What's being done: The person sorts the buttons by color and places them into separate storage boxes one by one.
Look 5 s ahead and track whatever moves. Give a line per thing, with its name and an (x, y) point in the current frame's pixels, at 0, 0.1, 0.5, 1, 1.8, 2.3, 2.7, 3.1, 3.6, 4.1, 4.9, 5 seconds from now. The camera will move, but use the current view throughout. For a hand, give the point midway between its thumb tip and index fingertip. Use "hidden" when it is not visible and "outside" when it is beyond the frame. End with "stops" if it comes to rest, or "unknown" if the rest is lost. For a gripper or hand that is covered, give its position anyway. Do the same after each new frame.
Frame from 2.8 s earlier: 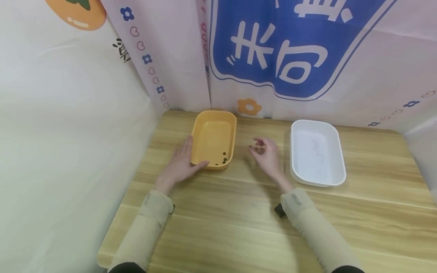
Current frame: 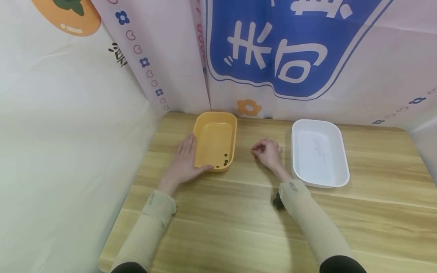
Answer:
small pink button: hidden hidden hidden hidden hidden hidden hidden (258, 155) (299, 153) (319, 152) (311, 162) (311, 163)
right hand: (246, 150) (247, 150) (248, 148) (244, 152) (246, 149) (247, 149) (245, 151) (255, 153) (290, 152) (312, 152) (289, 150) (284, 150)

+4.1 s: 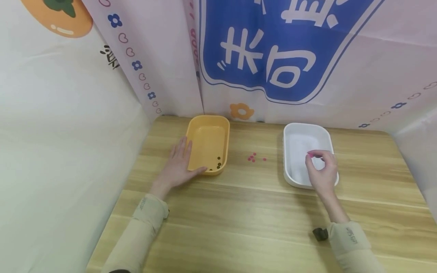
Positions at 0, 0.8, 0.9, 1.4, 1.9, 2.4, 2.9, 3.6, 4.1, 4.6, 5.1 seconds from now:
small pink button: (309, 154) (303, 163) (302, 164) (298, 170) stops
small pink button: (251, 157) (251, 157) (251, 157) hidden hidden hidden hidden hidden (249, 158) (250, 156) (265, 156)
right hand: (302, 154) (281, 152) (276, 152) (246, 161) (242, 160) (246, 154) (249, 156) (244, 157) (242, 161) (244, 158) (261, 156)

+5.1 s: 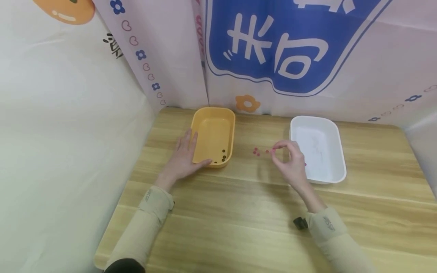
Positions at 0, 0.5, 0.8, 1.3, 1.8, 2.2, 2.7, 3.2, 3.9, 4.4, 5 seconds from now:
small pink button: (272, 150) (302, 152) (313, 153) (313, 167) stops
right hand: (267, 150) (295, 151) (307, 151) (313, 151) (292, 147) (267, 151) (254, 151) (252, 148) (251, 155) stops

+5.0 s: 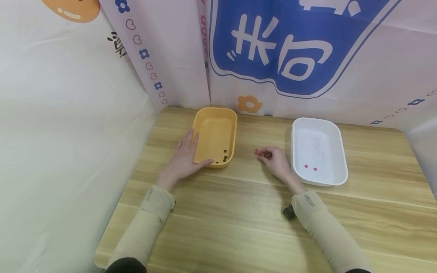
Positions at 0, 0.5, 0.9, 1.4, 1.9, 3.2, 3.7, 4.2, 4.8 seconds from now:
small pink button: hidden (258, 155) (258, 153) (262, 153) (278, 157) (306, 163) stops
right hand: (252, 156) (250, 155) (250, 154) (255, 155) (271, 158) (306, 149) (294, 146) (272, 145) (257, 146)

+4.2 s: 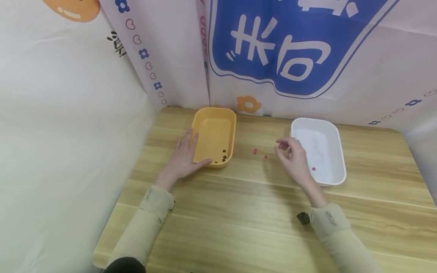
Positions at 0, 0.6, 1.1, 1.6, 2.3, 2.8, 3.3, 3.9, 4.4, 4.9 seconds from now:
small pink button: (255, 150) (255, 150) hidden hidden hidden hidden (264, 146) (262, 146) (270, 146) (297, 149)
right hand: (271, 145) (256, 146) (250, 149) (248, 151) (252, 150) (252, 147) (257, 146) (254, 147) (262, 146) (289, 149)

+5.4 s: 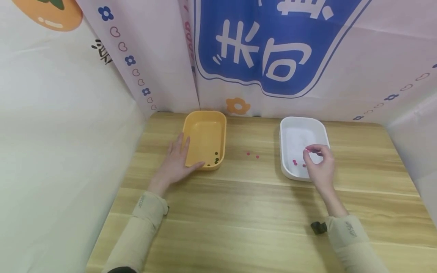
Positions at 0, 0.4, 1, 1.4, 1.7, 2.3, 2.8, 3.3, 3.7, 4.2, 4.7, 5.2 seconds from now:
small pink button: (307, 149) (300, 167) stops
small pink button: (248, 154) (248, 154) (248, 154) (248, 154) (248, 154) (248, 154) (248, 154) (248, 154) (248, 154) (250, 151) (269, 145) (289, 141)
right hand: (300, 150) (303, 149) (285, 145) (274, 144) (263, 144) (244, 150) (241, 155) (242, 155) (242, 154) (243, 152) (260, 144) (281, 141)

